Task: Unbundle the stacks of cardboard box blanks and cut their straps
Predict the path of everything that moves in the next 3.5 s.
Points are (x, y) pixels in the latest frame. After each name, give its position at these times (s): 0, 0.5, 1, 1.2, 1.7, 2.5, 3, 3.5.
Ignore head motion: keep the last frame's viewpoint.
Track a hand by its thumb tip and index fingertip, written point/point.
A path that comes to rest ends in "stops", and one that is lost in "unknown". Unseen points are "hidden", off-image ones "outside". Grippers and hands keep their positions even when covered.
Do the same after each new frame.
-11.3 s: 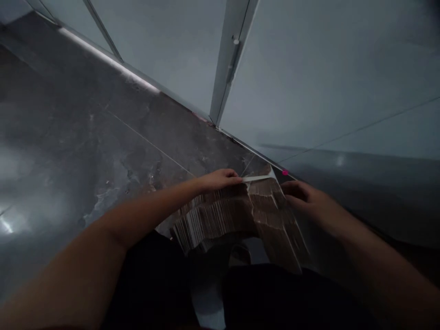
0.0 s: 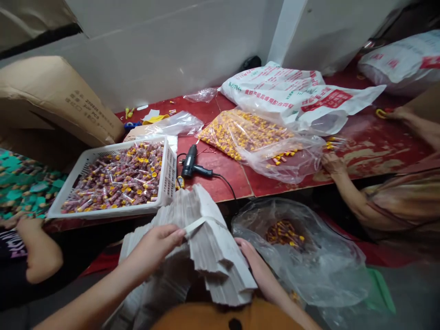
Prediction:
strapped bundle of cardboard box blanks: (192, 243) (243, 190) (218, 175) (217, 173) (217, 175) (225, 173) stops
scissors with yellow and red handles: (382, 113) hidden hidden hidden hidden (245, 240) (215, 222) (223, 225)
left hand: (188, 231)/(177, 248) (261, 195)/(252, 199) (234, 180)/(227, 184) (229, 184)/(223, 189) (223, 186)/(218, 189) (210, 178)/(209, 177) (212, 174)/(211, 176) (213, 175)/(212, 176)

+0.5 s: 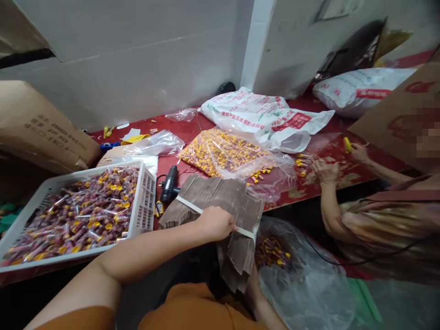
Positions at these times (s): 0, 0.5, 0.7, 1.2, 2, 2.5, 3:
strapped bundle of cardboard box blanks: (220, 220) (200, 198) (198, 198) (198, 199) (205, 196) stops
scissors with yellow and red handles: hidden hidden hidden hidden (232, 267) (202, 248) (210, 250)
left hand: (237, 226)/(230, 229) (214, 205)/(208, 209) (210, 209)/(204, 214) (203, 212)/(199, 215) (191, 204)/(190, 201) (192, 199)/(192, 200) (194, 200)/(193, 200)

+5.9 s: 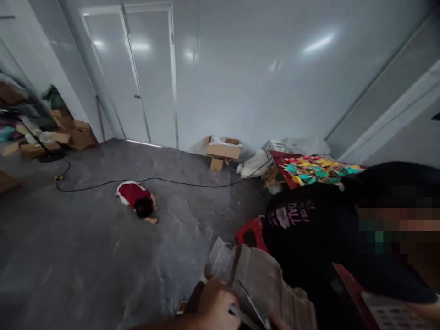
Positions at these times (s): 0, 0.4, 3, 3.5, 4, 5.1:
strapped bundle of cardboard box blanks: (258, 286) (227, 210) (220, 173) (223, 173) (225, 172) (228, 177)
left hand: (235, 317)/(238, 314) (212, 219)/(215, 223) (216, 176)/(215, 176) unknown

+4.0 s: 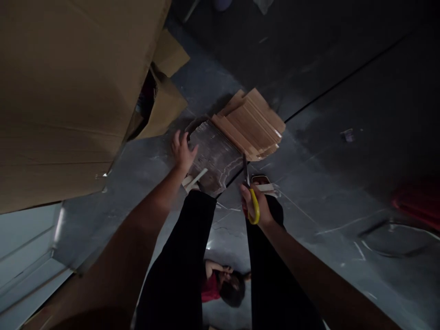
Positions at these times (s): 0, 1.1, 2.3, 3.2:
strapped bundle of cardboard box blanks: (227, 145) (241, 135) (244, 130) (249, 134)
scissors with yellow and red handles: hidden (268, 204) hidden (309, 233)
left hand: (195, 147)/(188, 134) (218, 143)/(238, 130) (219, 152)/(242, 140) (214, 178)/(242, 156)

